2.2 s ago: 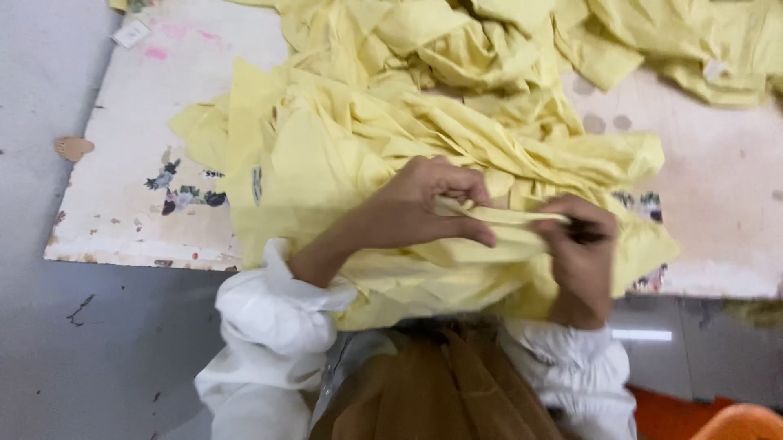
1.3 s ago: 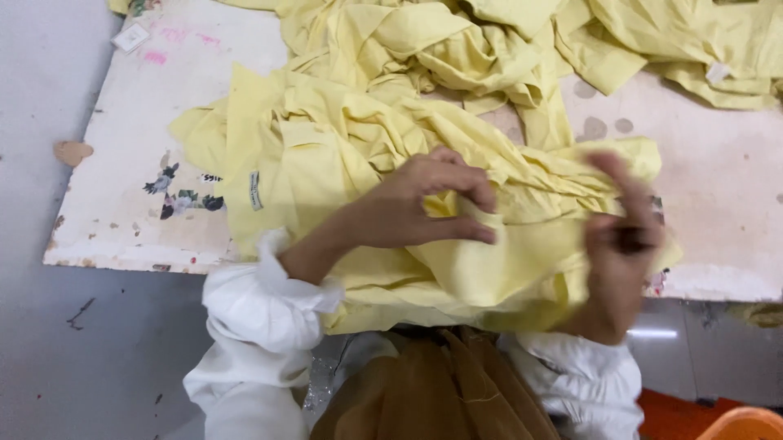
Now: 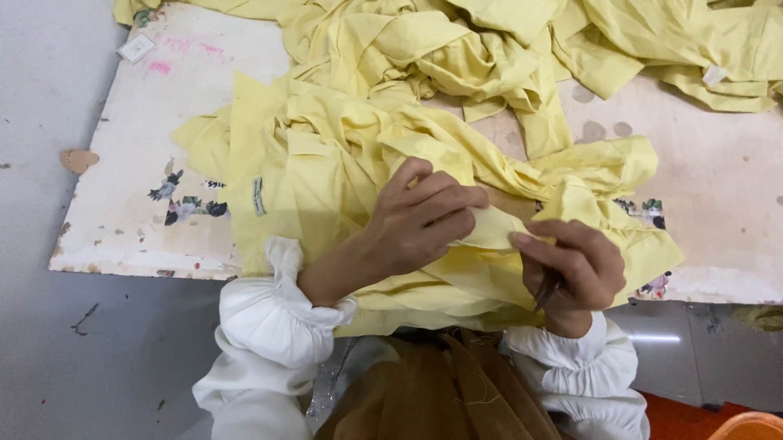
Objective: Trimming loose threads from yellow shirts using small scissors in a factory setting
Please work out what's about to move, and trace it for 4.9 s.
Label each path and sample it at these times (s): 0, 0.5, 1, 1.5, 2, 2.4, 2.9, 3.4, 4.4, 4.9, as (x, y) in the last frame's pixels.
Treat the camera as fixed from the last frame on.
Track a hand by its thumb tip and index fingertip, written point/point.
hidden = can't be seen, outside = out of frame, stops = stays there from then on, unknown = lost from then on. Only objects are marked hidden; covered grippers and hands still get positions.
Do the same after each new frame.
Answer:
yellow shirt: (416, 202) (459, 169) (445, 190) (424, 196) (429, 191) (424, 208) (413, 219) (399, 217) (391, 214) (394, 214)
small dark thread scissors: (547, 288) (660, 233) (724, 242) (700, 271) (716, 263) (696, 254) (658, 269) (443, 267) (443, 310) (407, 296)
left hand: (473, 203)/(459, 224) (420, 81)/(412, 65) (351, 192)/(363, 185) (379, 217)/(378, 199) (431, 223)/(408, 225) (399, 272)/(395, 275) (357, 270)/(364, 261) (408, 276)/(412, 278) (382, 277)/(379, 276) (381, 286)/(376, 289)
right hand: (519, 221)/(517, 239) (630, 203)/(630, 211) (701, 210)/(701, 227) (694, 236)/(695, 253) (697, 231)/(705, 244) (680, 228)/(681, 241) (643, 232)/(642, 234) (401, 262)/(404, 219) (456, 306)/(425, 292) (406, 285)/(403, 302)

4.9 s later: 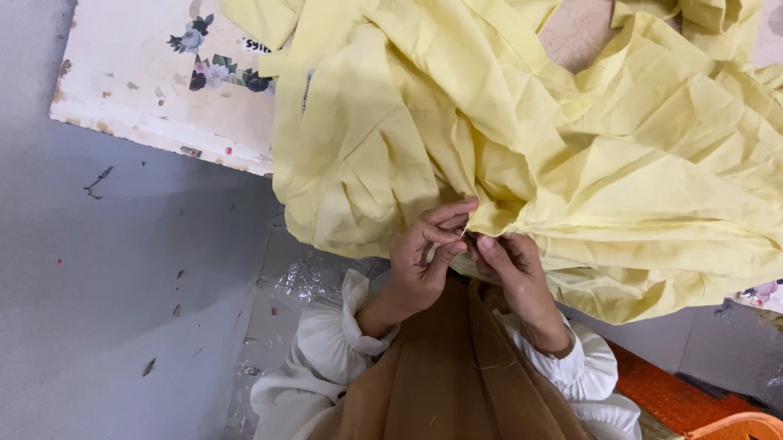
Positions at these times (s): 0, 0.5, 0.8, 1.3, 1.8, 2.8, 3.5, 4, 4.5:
yellow shirt: (502, 147) (504, 138) (497, 137) (529, 161) (546, 146) (618, 55) (531, 119) (535, 114) (543, 131)
small dark thread scissors: (480, 248) (502, 264) (539, 143) outside (640, 240) (636, 238) (572, 235) (573, 248) (502, 241)
left hand: (466, 238)/(459, 239) (414, 231)/(410, 231) (444, 137)/(434, 86) (416, 169)/(328, 123) (341, 163)/(434, 35) outside (544, 171)/(546, 166) (477, 135)/(461, 114) (615, 116)/(638, 75)
right hand: (483, 235)/(472, 253) (514, 265)/(495, 257) (535, 143)/(535, 113) (776, 172)/outside (593, 212)/(632, 201) (644, 177)/(634, 184) (571, 186)/(564, 195) (566, 208)/(555, 210) (502, 235)/(488, 222)

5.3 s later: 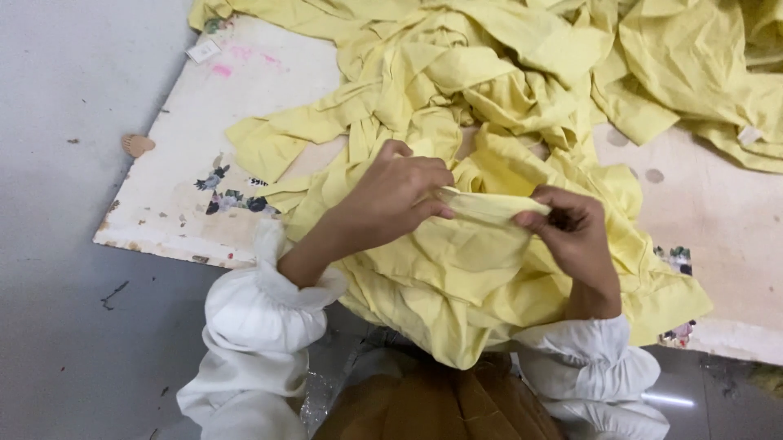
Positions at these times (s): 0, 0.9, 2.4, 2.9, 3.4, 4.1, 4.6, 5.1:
yellow shirt: (459, 232) (458, 214) (496, 164) (470, 188) (486, 191) (474, 188) (468, 189) (447, 198)
small dark thread scissors: (563, 220) (709, 233) outside (596, 346) (626, 344) (677, 340) (614, 253) (621, 243)
left hand: (456, 220)/(454, 193) (271, 96)/(273, 104) (202, 61)/(208, 48) (564, 306)/(579, 288) (591, 320)/(592, 313) (541, 282)/(543, 286) (379, 219)/(388, 226) (297, 211)/(296, 194)
right hand: (513, 220)/(524, 219) (653, 235)/(659, 233) outside (602, 304)/(587, 299) (604, 348)/(572, 351) (653, 309)/(661, 288) (581, 239)/(581, 220) (573, 227)/(584, 230)

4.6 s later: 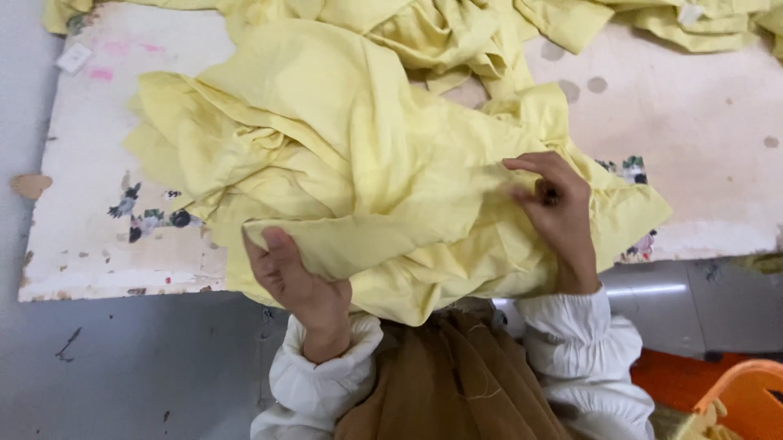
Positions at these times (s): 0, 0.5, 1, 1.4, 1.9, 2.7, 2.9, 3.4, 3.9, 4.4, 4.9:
yellow shirt: (361, 165) (351, 176) (341, 171) (331, 167) (325, 166) (322, 165) (313, 167) (315, 169) (316, 169) (318, 168) (330, 172)
small dark thread scissors: (547, 192) (556, 177) (594, 177) (531, 253) (495, 259) (508, 262) (563, 358) (472, 252) (486, 254) (512, 258) (572, 238)
left hand: (260, 227)/(278, 230) (166, 241)/(168, 218) (251, 238)/(258, 219) (456, 264)/(449, 263) (460, 261)/(447, 255) (446, 255)/(445, 264) (407, 250)/(411, 269) (419, 259)/(420, 278) (427, 260)/(430, 267) (436, 274)/(438, 281) (423, 239)/(427, 233)
right hand: (513, 183)/(506, 164) (505, 170)/(516, 171) (564, 162)/(572, 133) (473, 263)/(476, 251) (481, 267)/(496, 242) (451, 258)/(460, 245) (556, 401)/(508, 366) (460, 256)/(476, 243) (464, 260)/(478, 241) (472, 293)/(490, 248) (519, 220)/(528, 226)

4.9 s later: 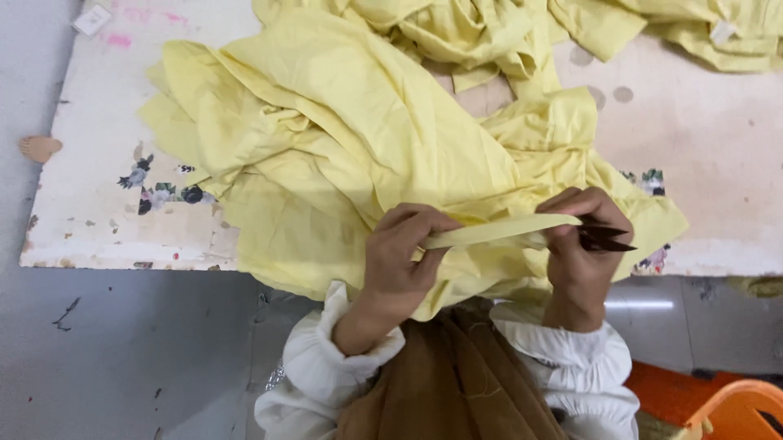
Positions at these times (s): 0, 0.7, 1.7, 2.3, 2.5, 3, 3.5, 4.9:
yellow shirt: (361, 153) (356, 157) (353, 158) (354, 156) (356, 156) (359, 169) (355, 166) (352, 165)
small dark thread scissors: (602, 238) (585, 226) (497, 250) (508, 255) (509, 267) (618, 200) (483, 247) (487, 258)
left hand: (452, 228)/(456, 222) (435, 248)/(434, 218) (412, 250)/(435, 265) (407, 246)/(431, 265) (411, 244)/(438, 264) (423, 241)/(433, 233) (435, 242)/(440, 242) (411, 259)/(410, 283)
right hand: (550, 216)/(555, 224) (539, 209)/(532, 214) (491, 251)/(497, 238) (500, 255)/(503, 250) (473, 253)/(484, 252) (589, 176)/(569, 197) (472, 252)/(477, 230) (472, 256)/(477, 258)

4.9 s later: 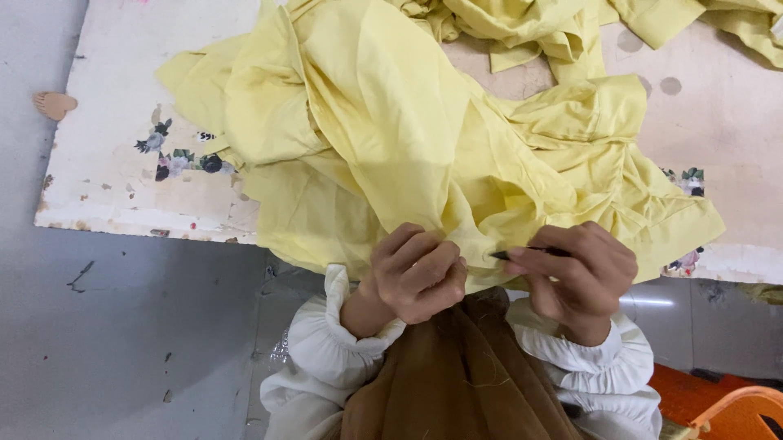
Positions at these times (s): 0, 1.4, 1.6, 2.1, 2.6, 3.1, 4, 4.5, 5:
yellow shirt: (391, 147) (381, 159) (384, 157) (389, 162) (391, 160) (392, 170) (389, 164) stops
small dark thread scissors: (526, 254) (565, 244) (520, 239) (516, 259) (584, 204) (535, 263) (596, 296) (503, 254) (495, 250)
left hand: (447, 250)/(444, 276) (444, 258)/(445, 266) (453, 258)/(450, 268) (455, 243)/(455, 255) (420, 225)/(394, 254) (429, 258)/(431, 274) (433, 256)/(438, 280) (437, 254)/(442, 279) (423, 253)/(435, 280)
right hand: (510, 251)/(515, 253) (546, 283)/(562, 223) (495, 241)/(502, 227) (496, 227)/(495, 229) (550, 171)/(562, 186) (505, 235)/(525, 243) (523, 307)/(528, 297) (487, 257)/(493, 236) (477, 254)/(479, 235)

